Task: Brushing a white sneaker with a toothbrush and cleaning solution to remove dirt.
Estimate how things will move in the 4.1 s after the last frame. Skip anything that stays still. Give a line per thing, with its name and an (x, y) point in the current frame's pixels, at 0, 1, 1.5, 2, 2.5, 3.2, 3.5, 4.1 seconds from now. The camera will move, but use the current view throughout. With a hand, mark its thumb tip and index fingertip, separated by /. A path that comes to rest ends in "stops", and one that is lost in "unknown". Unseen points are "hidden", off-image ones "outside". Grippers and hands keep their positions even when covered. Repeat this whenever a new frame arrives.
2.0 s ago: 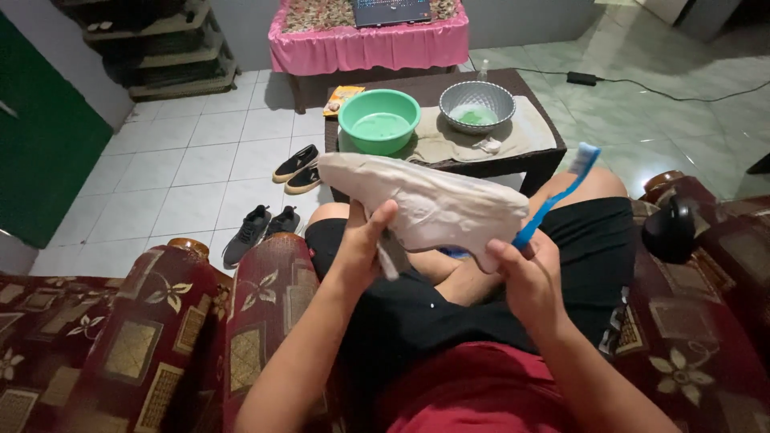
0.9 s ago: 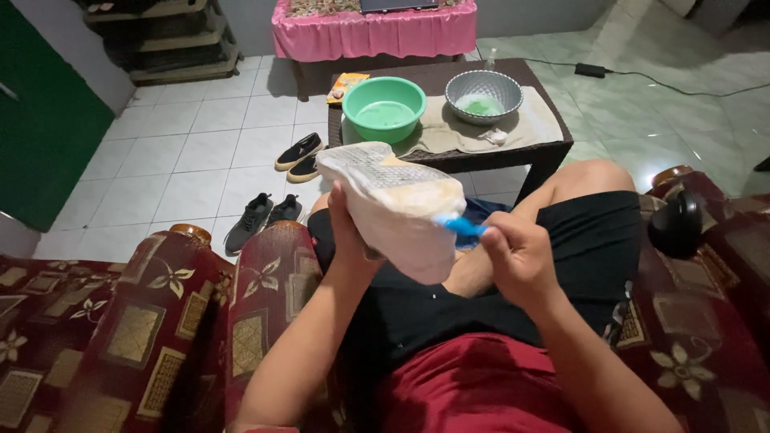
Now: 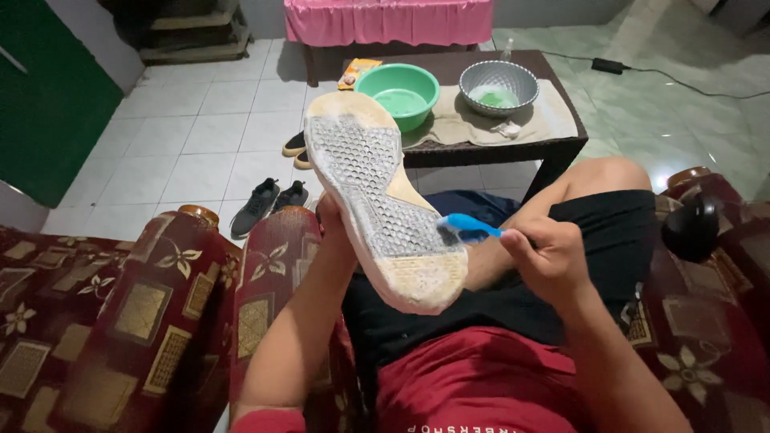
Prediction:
white sneaker: (383, 202) (407, 241) (384, 233) (376, 227) (435, 221) (453, 179) (430, 191) (409, 192)
blue toothbrush: (491, 231) (471, 213) (464, 280) (460, 283) (506, 216) (551, 177) (539, 181) (502, 219)
left hand: (337, 198)/(364, 183) (347, 227)/(363, 199) (354, 245)/(365, 207) (393, 223)/(396, 170) (430, 214)/(405, 150) (378, 152)/(414, 161) (379, 159)/(426, 173) (361, 159)/(403, 156)
right hand: (505, 229)/(531, 262) (491, 214)/(501, 239) (477, 272)/(503, 282) (470, 274)/(490, 296) (505, 235)/(491, 238) (532, 224)/(497, 215) (526, 226)/(487, 229) (518, 233)/(515, 229)

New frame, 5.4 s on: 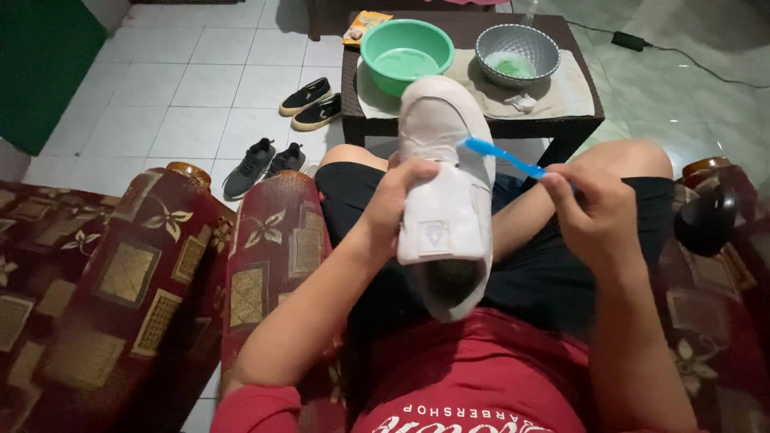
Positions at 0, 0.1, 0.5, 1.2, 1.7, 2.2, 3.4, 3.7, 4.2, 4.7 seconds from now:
white sneaker: (448, 192) (442, 186) (445, 190) (445, 189) (430, 177) (439, 186) (437, 187) (437, 185) (432, 181) (429, 180)
blue toothbrush: (515, 161) (511, 173) (497, 186) (499, 213) (511, 195) (493, 192) (476, 198) (484, 205) (474, 199) (476, 237)
left hand: (437, 169)/(447, 156) (419, 160)/(442, 164) (411, 160)/(427, 169) (406, 159)/(421, 167) (411, 161)/(432, 164) (424, 170)/(413, 148) (427, 162)/(409, 139) (430, 163)/(405, 139) (433, 165)/(399, 136) (428, 167)/(396, 128)
right hand: (548, 176)/(544, 176) (545, 191)/(555, 214) (530, 201)/(527, 194) (536, 218)/(549, 227) (551, 210)/(551, 210) (534, 207)/(533, 204) (513, 212)/(515, 204) (522, 218)/(544, 228) (513, 213)/(518, 203) (518, 239)/(553, 244)

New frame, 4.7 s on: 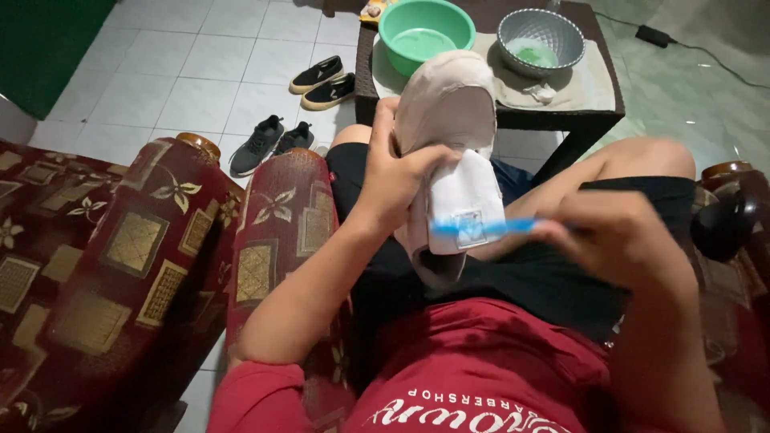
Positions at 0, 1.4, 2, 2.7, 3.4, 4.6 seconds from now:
white sneaker: (450, 166) (450, 179) (446, 188) (425, 176) (397, 152) (394, 144)
blue toothbrush: (493, 227) (517, 187) (494, 211) (494, 236) (493, 234) (465, 238)
left hand: (450, 152)/(419, 110) (420, 103)/(469, 114) (426, 109)/(466, 120) (388, 118)/(397, 121) (382, 103)/(410, 107) (344, 152)/(376, 149)
right hand: (537, 232)/(573, 238) (557, 204)/(560, 210) (537, 216)/(531, 208) (522, 255)/(518, 251) (516, 250)/(514, 247) (485, 245)/(479, 239)

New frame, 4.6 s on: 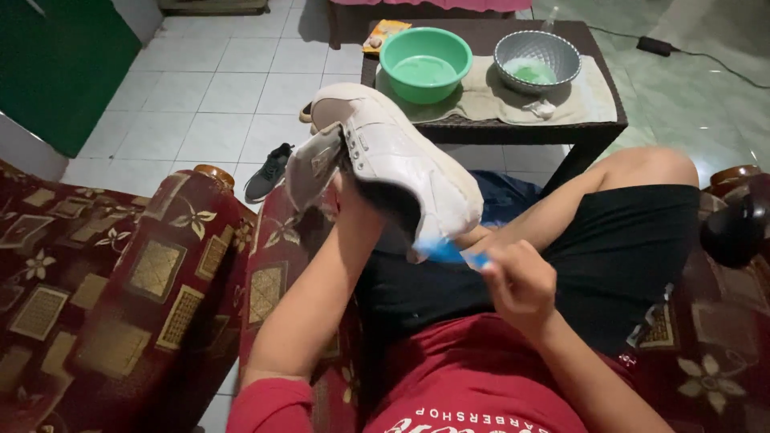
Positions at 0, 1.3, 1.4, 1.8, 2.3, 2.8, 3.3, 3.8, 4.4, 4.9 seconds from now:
white sneaker: (395, 168) (457, 172) (476, 163) (475, 160) (419, 133) (420, 141) (432, 148) (440, 153) (420, 135) (426, 134)
blue toothbrush: (463, 256) (571, 287) (627, 292) (701, 232) (547, 208) (527, 221) (505, 237) (523, 219) (512, 235) (511, 237)
left hand: (347, 178)/(378, 174) (360, 141)/(400, 118) (373, 155)/(401, 130) (466, 207)/(439, 141) (404, 134)/(385, 128) (422, 182)/(389, 125) (405, 128)/(396, 131) (421, 138)/(420, 131) (422, 126)/(369, 90) (424, 133)/(374, 94)
right hand: (482, 262)/(477, 256) (496, 265)/(539, 239) (505, 268)/(560, 235) (557, 248)/(551, 220) (562, 218)/(544, 234) (538, 231)/(528, 255) (515, 245)/(503, 267) (533, 238)/(516, 261) (518, 253)/(499, 267) (517, 256)/(497, 270)

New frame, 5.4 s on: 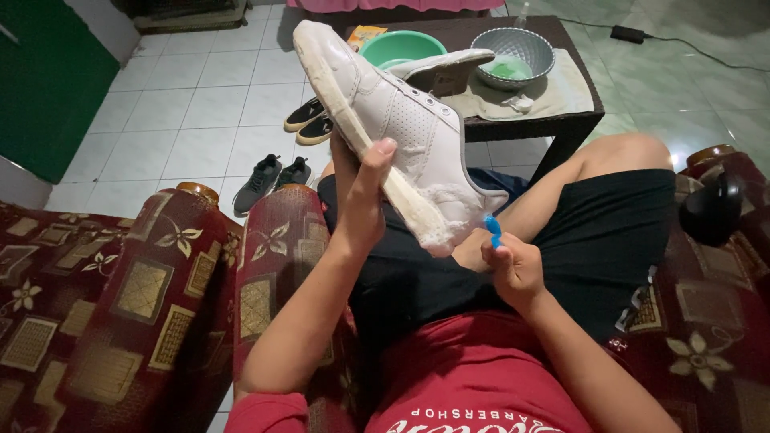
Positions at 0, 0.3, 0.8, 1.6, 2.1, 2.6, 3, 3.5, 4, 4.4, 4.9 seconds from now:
white sneaker: (401, 135) (401, 135) (403, 136) (405, 136) (406, 137) (397, 126) (366, 115) (394, 126) (380, 128) (417, 146) (419, 153)
blue toothbrush: (494, 232) (493, 234) (492, 234) (491, 238) (490, 239) (472, 228) (474, 222) (465, 216) (467, 225) (481, 200) (463, 216)
left hand: (398, 136)/(348, 99) (397, 137)/(348, 100) (396, 139)/(349, 102) (400, 140)/(351, 102) (397, 142)/(351, 101) (412, 161)/(334, 105) (376, 141)/(309, 94) (410, 170)/(324, 101) (376, 142)/(323, 92) (428, 169)/(365, 95) (426, 165)/(381, 99)
right hand: (501, 249)/(484, 264) (499, 251)/(483, 265) (498, 249)/(482, 264) (497, 251)/(480, 264) (495, 252)/(478, 263) (482, 248)/(478, 267) (483, 241)/(482, 268) (475, 236)/(477, 264) (475, 245)/(482, 274) (485, 222)/(485, 255) (479, 234)/(500, 265)

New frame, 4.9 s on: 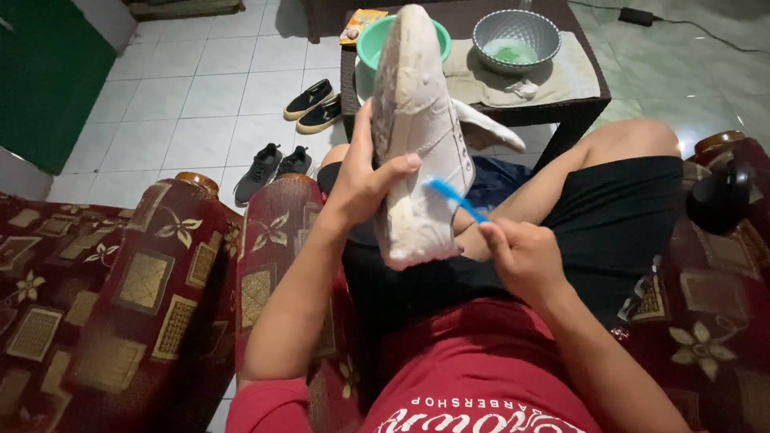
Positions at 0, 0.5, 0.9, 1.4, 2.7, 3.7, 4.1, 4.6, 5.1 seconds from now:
white sneaker: (419, 142) (412, 155) (427, 179) (425, 168) (415, 200) (409, 201) (407, 196) (402, 197) (410, 206)
blue toothbrush: (464, 206) (485, 202) (496, 174) (464, 209) (484, 190) (515, 143) (490, 181) (509, 158) (477, 223)
left hand: (426, 154)/(380, 86) (407, 156)/(416, 99) (427, 187)/(436, 123) (428, 163)/(420, 117) (385, 215)/(425, 175) (365, 229)/(395, 180) (385, 205)/(417, 163) (373, 220)/(395, 194) (404, 201)/(429, 175)
right hand: (481, 224)/(501, 256) (501, 222)/(505, 255) (508, 204)/(510, 232) (484, 222)/(511, 256) (507, 203)/(517, 237) (516, 183)/(524, 219) (505, 194)/(510, 224) (515, 189)/(513, 225) (503, 216)/(520, 249)

